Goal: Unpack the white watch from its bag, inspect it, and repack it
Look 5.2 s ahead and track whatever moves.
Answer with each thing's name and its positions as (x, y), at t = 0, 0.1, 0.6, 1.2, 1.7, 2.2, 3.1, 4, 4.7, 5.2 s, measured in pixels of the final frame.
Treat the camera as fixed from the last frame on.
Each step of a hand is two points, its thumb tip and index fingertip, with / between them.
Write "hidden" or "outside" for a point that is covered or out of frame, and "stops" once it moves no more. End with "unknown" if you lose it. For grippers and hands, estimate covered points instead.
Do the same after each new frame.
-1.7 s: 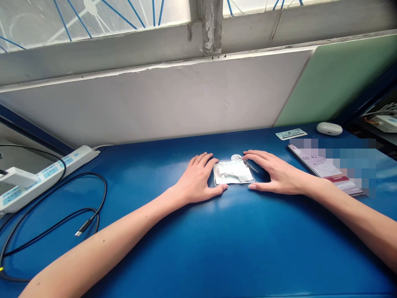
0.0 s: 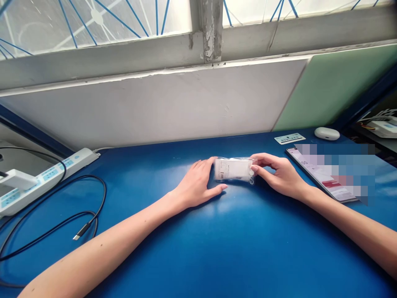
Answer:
small clear plastic bag with white label: (234, 170) (235, 172) (234, 180) (233, 179) (233, 179) (233, 179) (232, 181) (231, 186) stops
left hand: (226, 187)/(221, 160) (224, 190)/(218, 153) (226, 196)/(225, 169) (226, 195)/(222, 168) (227, 197)/(218, 170) (230, 198)/(219, 170) (229, 198)/(223, 171) (233, 202)/(228, 176) (233, 201)/(228, 176) (232, 198)/(227, 174)
right hand: (253, 167)/(249, 164) (252, 168)/(247, 162) (250, 173)/(242, 165) (249, 194)/(240, 168) (250, 195)/(240, 166) (248, 193)/(240, 165) (248, 197)/(239, 169) (243, 187)/(234, 174) (244, 184)/(233, 174) (250, 182)/(230, 172)

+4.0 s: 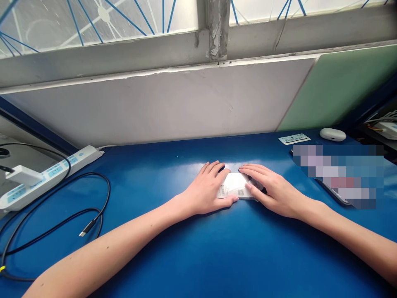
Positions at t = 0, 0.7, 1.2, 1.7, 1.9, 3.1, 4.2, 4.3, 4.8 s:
left hand: (237, 202)/(232, 176) (236, 201)/(232, 175) (236, 198)/(231, 174) (235, 196)/(231, 174) (235, 196)/(231, 174) (227, 188)/(228, 173) (235, 189)/(230, 176) (235, 189)/(230, 177) (236, 192)/(230, 176)
right hand: (248, 186)/(238, 173) (248, 184)/(237, 174) (254, 182)/(234, 171) (249, 180)/(235, 171) (249, 179)/(235, 172) (252, 179)/(245, 181) (249, 186)/(243, 181) (248, 187)/(243, 181) (248, 185)/(245, 183)

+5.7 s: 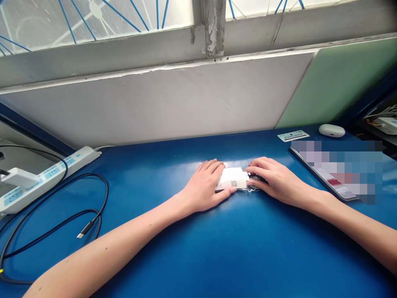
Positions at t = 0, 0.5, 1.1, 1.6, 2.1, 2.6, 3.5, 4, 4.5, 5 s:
small clear plastic bag with white label: (234, 179) (235, 178) (233, 175) (233, 177) (233, 176) (233, 177) (233, 176) (234, 176) (242, 186) (242, 186)
white wristwatch: hidden (248, 174) (247, 171) (248, 173) (249, 172) (249, 174) (248, 172) (254, 151) (248, 165) (248, 183)
left hand: (236, 190)/(228, 172) (234, 189)/(227, 170) (232, 186)/(224, 167) (233, 189)/(225, 168) (232, 188)/(225, 167) (232, 189)/(226, 168) (232, 188)/(224, 168) (232, 188)/(224, 168) (232, 177)/(225, 147) (240, 188)/(246, 191)
right hand: (249, 181)/(245, 175) (253, 176)/(250, 171) (256, 174)/(251, 168) (251, 182)/(244, 169) (254, 178)/(249, 170) (251, 182)/(246, 172) (252, 178)/(247, 171) (262, 158)/(259, 151) (256, 170)/(251, 160) (255, 189)/(253, 186)

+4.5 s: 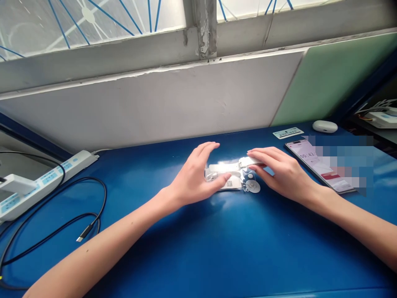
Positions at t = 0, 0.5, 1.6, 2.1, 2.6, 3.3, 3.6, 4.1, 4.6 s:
white wristwatch: (244, 163) (244, 180) (223, 145) (226, 144) (226, 143) (225, 145) (226, 146) (227, 146) (226, 141)
left hand: (229, 175)/(221, 146) (236, 186)/(243, 189) (237, 167)/(247, 182) (235, 166)/(240, 182) (237, 164)/(242, 181) (236, 166)/(241, 172) (238, 166)/(246, 181) (237, 167)/(248, 186) (221, 155)/(235, 158)
right hand: (253, 168)/(247, 158) (250, 187)/(248, 183) (223, 130)/(205, 140) (225, 129)/(205, 146) (224, 134)/(206, 141) (221, 134)/(214, 139) (218, 141)/(205, 142) (217, 145)/(208, 137) (227, 130)/(220, 127)

